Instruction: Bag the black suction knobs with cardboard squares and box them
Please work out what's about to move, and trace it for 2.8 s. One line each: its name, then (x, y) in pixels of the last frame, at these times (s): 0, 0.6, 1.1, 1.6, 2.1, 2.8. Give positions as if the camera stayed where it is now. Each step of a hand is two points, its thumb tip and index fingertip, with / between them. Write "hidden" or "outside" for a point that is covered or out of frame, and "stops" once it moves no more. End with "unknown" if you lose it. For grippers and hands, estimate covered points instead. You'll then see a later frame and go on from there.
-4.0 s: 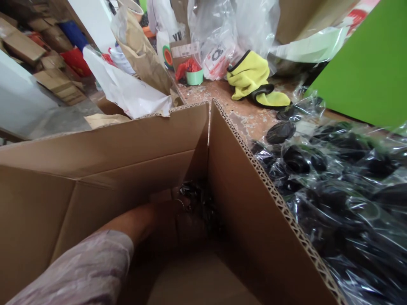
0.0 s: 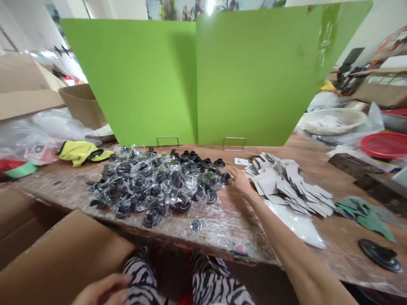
bagged black suction knob: hidden (235, 218) (235, 218) (225, 226) (214, 235) (195, 243)
bagged black suction knob: (225, 178) (240, 199) (240, 199) (240, 199) (240, 199) (218, 239)
grey cardboard square: hidden hidden (246, 182) (214, 224) (201, 251) hidden
right hand: (232, 178)/(228, 170) (248, 206)/(249, 196) (248, 187)/(254, 183) (210, 234)/(212, 206) (216, 238)/(213, 229) (218, 228)/(215, 225)

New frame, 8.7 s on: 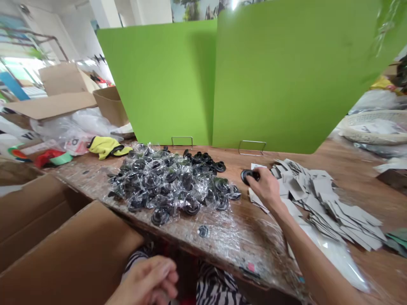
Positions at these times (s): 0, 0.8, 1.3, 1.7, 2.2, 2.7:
bare black suction knob: (248, 176) (193, 265) (241, 174) (249, 171) stops
grey cardboard square: hidden hidden hidden hidden (197, 262) (208, 267)
right hand: (246, 178)/(247, 175) (231, 202)/(231, 193) (244, 174)/(243, 170) (295, 203)/(293, 203) (233, 194)/(229, 192) (245, 207)/(248, 204)

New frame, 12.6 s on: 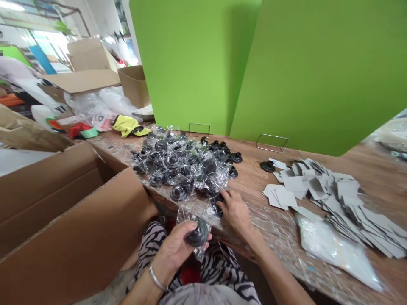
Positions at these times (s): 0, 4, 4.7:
left hand: (199, 224)/(197, 224) (176, 235)/(178, 233) (217, 237)/(220, 239)
right hand: (222, 201)/(221, 197) (281, 203)/(278, 201) (291, 203)/(290, 203)

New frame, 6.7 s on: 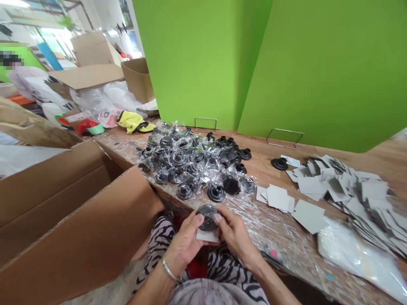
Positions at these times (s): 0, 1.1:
right hand: (217, 214)/(210, 209) (222, 220)/(218, 215)

